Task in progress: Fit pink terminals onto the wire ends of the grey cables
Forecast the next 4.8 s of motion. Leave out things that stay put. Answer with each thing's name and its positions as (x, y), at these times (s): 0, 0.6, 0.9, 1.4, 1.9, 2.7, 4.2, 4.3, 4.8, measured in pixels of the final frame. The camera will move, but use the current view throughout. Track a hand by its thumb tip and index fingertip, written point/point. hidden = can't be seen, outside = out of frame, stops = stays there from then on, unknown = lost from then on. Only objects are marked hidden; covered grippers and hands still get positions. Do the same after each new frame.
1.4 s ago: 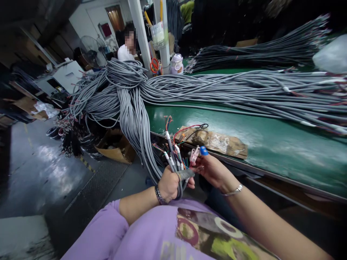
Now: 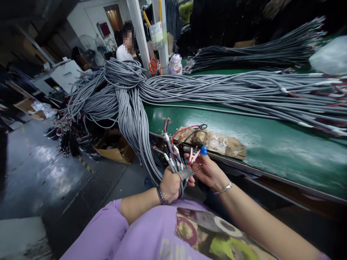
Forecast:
bunch of grey cables: (174, 162) (172, 165) (174, 167) (174, 166) (171, 169) (170, 164) (173, 163) (173, 163) (171, 166)
left hand: (195, 168)/(192, 172) (193, 171)/(189, 178) (194, 175)/(189, 184) (194, 174)/(189, 182) (189, 176)/(186, 182) (190, 169)/(188, 175) (193, 168)/(190, 175) (194, 168)/(191, 176) (192, 173)/(190, 179)
right hand: (198, 146)/(188, 153) (206, 151)/(190, 159) (192, 172)/(191, 175) (199, 171)/(193, 172) (183, 173)/(187, 176) (201, 151)/(192, 160) (197, 149)/(189, 153) (195, 149)/(190, 152) (206, 157)/(189, 160)

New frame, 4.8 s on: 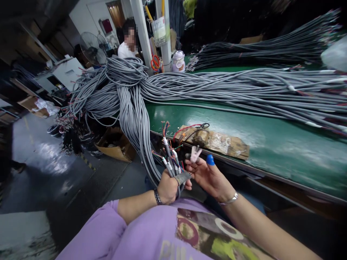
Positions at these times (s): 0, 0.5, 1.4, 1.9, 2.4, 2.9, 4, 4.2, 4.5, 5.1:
left hand: (193, 172)/(190, 179) (193, 174)/(189, 182) (193, 168)/(190, 176) (191, 171)/(187, 178) (196, 180)/(191, 184) (193, 172)/(188, 180) (197, 170)/(192, 175) (197, 172)/(191, 175) (193, 172)/(189, 178) (196, 170)/(191, 174)
right hand: (208, 156)/(190, 159) (189, 172)/(190, 175) (198, 146)/(194, 150) (208, 154)/(191, 161) (186, 174)/(188, 178) (188, 170)/(191, 176) (199, 146)/(192, 151) (203, 146)/(191, 154) (203, 147)/(194, 154) (199, 146)/(191, 152)

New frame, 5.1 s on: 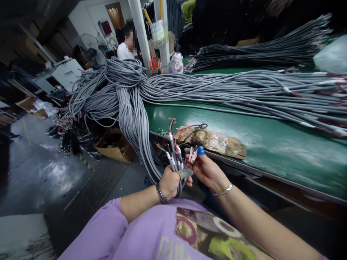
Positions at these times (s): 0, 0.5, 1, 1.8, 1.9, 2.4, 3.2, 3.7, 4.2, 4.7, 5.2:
bunch of grey cables: (174, 161) (172, 162) (169, 161) (167, 165) (167, 165) (171, 166) (171, 166) (172, 169) (151, 169) (116, 174) (170, 168)
single grey cable: hidden hidden hidden hidden hidden hidden hidden hidden (187, 186) (187, 176) hidden
left hand: (194, 169)/(190, 173) (192, 170)/(188, 176) (189, 166)/(186, 171) (187, 170)/(184, 176) (187, 172)/(184, 178) (190, 174)/(186, 178) (190, 177)/(187, 172) (189, 183)/(188, 174) (168, 175)/(166, 179) (132, 178)/(132, 185) (188, 174)/(191, 171)
right hand: (197, 146)/(190, 152) (199, 146)/(190, 153) (196, 147)/(191, 152) (202, 156)/(191, 161) (199, 163)/(190, 167) (191, 172)/(190, 174) (204, 182)/(201, 180) (183, 174)/(183, 174) (197, 176)/(196, 175) (211, 165)/(213, 175) (186, 179)/(185, 182)

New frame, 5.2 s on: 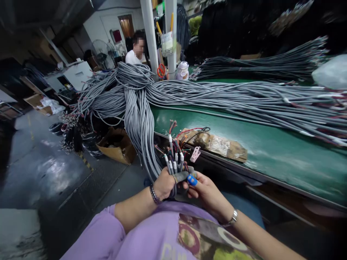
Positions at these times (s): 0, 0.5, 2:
left hand: (191, 172)/(193, 170) (186, 170)/(186, 177) (192, 171)/(185, 177)
right hand: (188, 176)/(187, 180) (191, 175)/(190, 177) (185, 168)/(189, 172)

